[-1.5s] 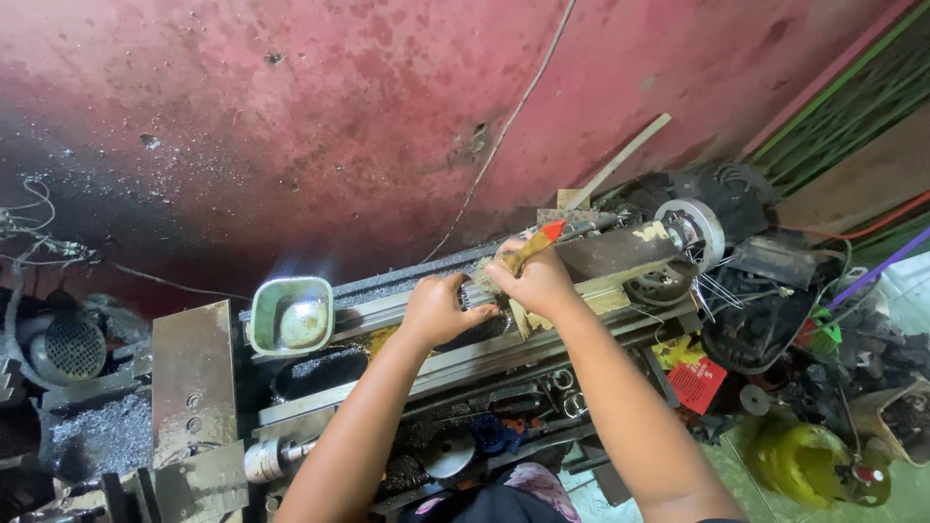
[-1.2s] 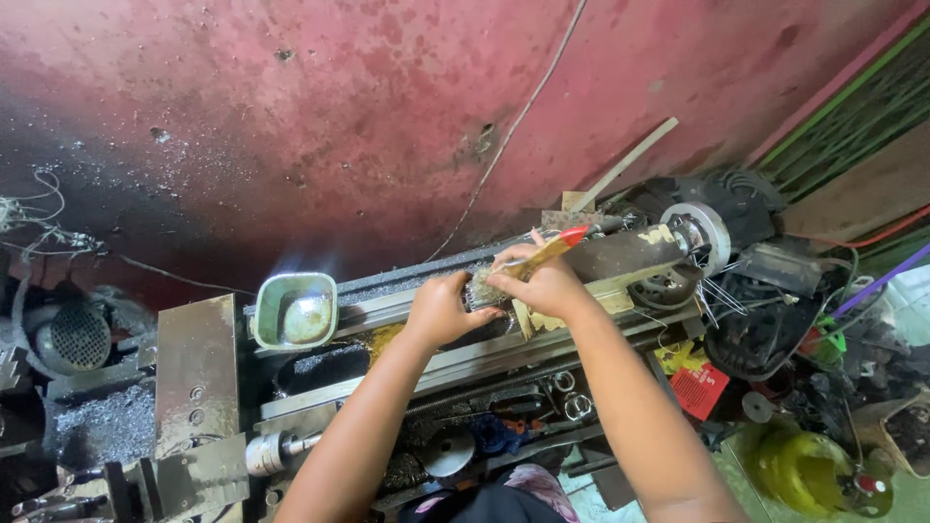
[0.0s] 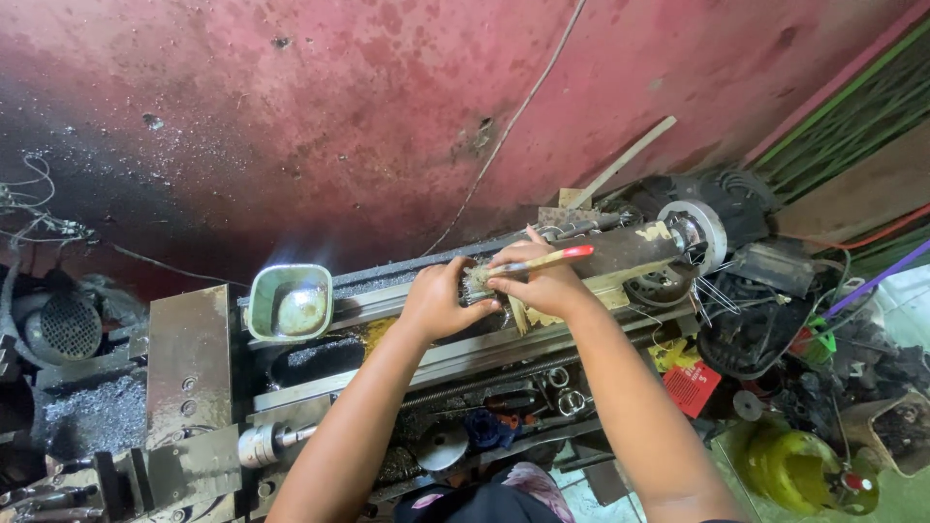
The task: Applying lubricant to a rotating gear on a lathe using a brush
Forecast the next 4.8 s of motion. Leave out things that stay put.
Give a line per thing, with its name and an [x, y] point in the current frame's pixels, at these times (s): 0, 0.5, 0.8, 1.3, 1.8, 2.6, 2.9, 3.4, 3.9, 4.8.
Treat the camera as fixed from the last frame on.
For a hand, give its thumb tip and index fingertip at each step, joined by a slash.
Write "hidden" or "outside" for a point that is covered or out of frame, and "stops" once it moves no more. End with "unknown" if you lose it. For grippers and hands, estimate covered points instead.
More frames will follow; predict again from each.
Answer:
left hand: [494, 308]/[474, 267] [493, 308]/[470, 280] [491, 311]/[468, 279] [492, 314]/[468, 281] [493, 315]/[468, 278] [490, 313]/[464, 285] [491, 314]/[472, 275] stops

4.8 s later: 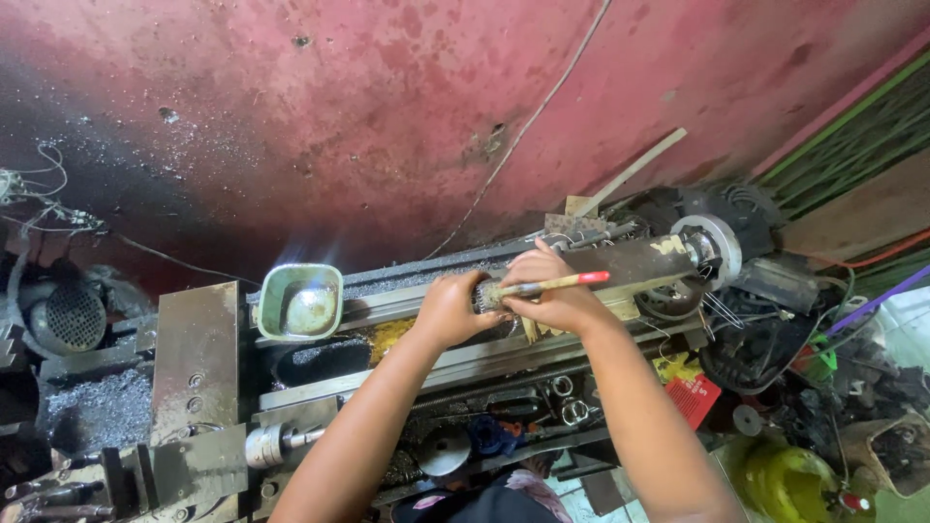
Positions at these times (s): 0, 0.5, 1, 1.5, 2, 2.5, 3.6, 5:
wooden paintbrush with red tip: [542, 285] [537, 281] [550, 263] [547, 266] [549, 267] [553, 270] [550, 298] [547, 303]
right hand: [504, 305]/[505, 292] [503, 298]/[501, 286] [504, 281]/[508, 271] [503, 284]/[505, 274] [508, 285]/[511, 274] [512, 282]/[514, 273] [512, 292]/[511, 284] [520, 303]/[510, 308]

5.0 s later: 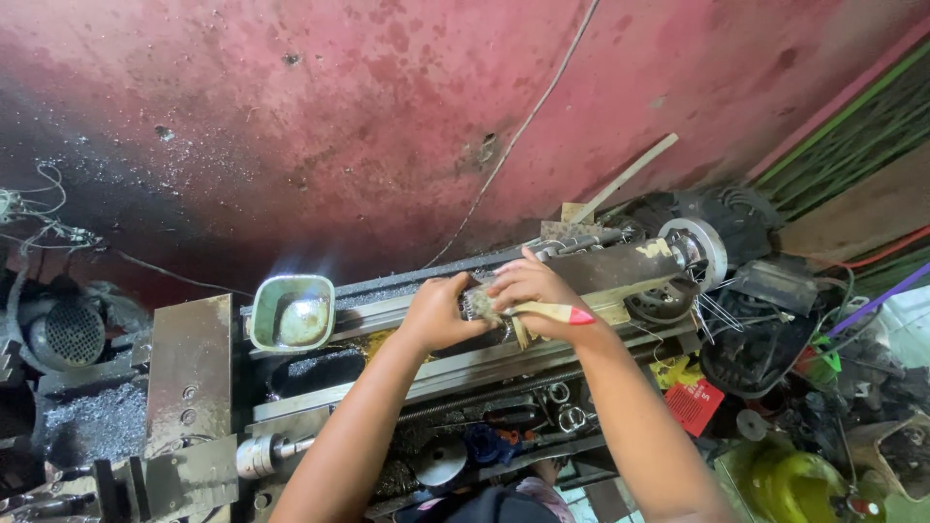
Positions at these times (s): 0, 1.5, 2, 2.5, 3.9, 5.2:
left hand: [490, 327]/[476, 289] [495, 326]/[474, 296] [496, 334]/[481, 271] [491, 323]/[476, 291] [493, 325]/[471, 293] [493, 319]/[477, 280]

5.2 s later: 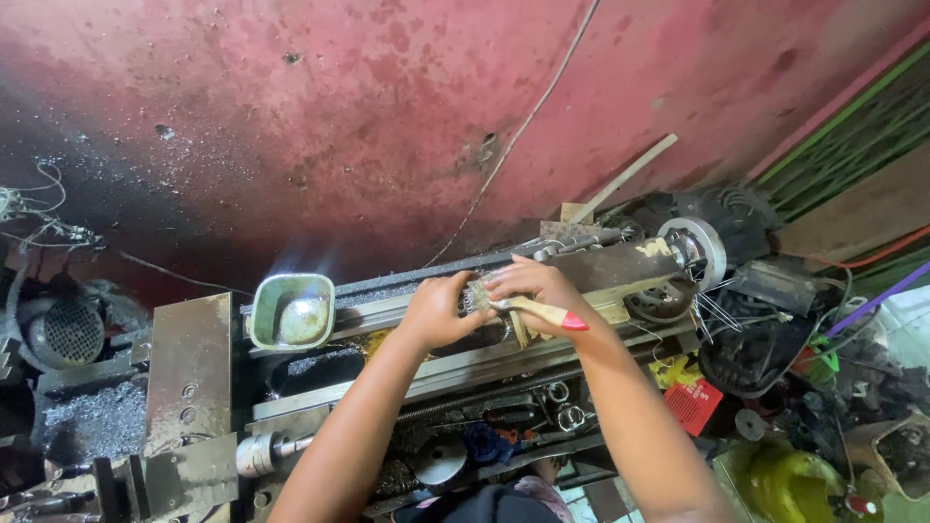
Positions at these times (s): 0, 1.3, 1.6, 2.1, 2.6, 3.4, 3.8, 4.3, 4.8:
left hand: [493, 318]/[477, 279] [488, 320]/[482, 263] [483, 328]/[483, 290] [484, 327]/[483, 281] [489, 329]/[483, 259] [486, 322]/[475, 285] [488, 327]/[487, 279] [490, 326]/[480, 268] [487, 321]/[476, 287]
right hand: [516, 306]/[496, 301] [517, 298]/[494, 295] [502, 319]/[490, 308] [512, 312]/[495, 305] [513, 316]/[489, 310] [510, 299]/[490, 293] [511, 311]/[494, 308] stops

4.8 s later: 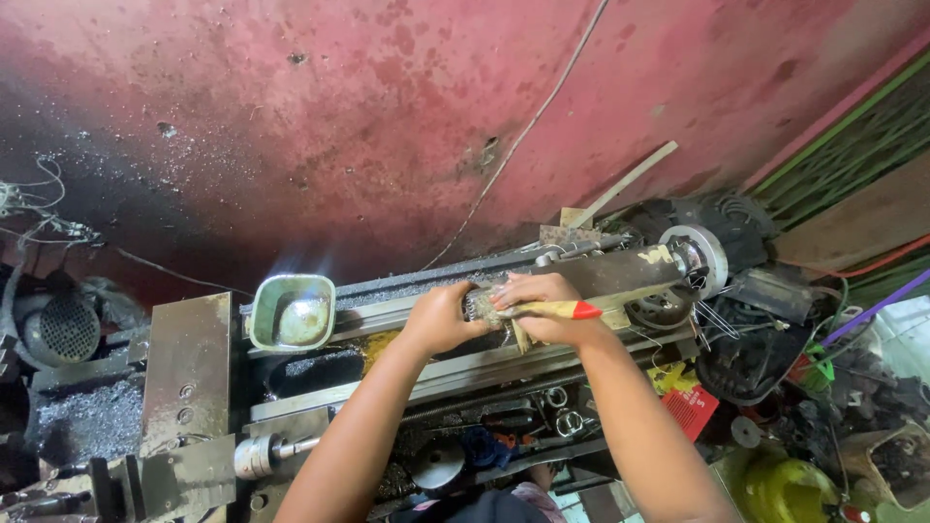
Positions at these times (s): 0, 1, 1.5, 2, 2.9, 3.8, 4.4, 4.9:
wooden paintbrush with red tip: [538, 308] [536, 310] [532, 305] [537, 304] [536, 308] [533, 271] stops
right hand: [510, 314]/[496, 312] [509, 312]/[496, 312] [513, 303]/[494, 297] [515, 305]/[496, 307] [520, 316]/[500, 312] [507, 287]/[507, 276] stops

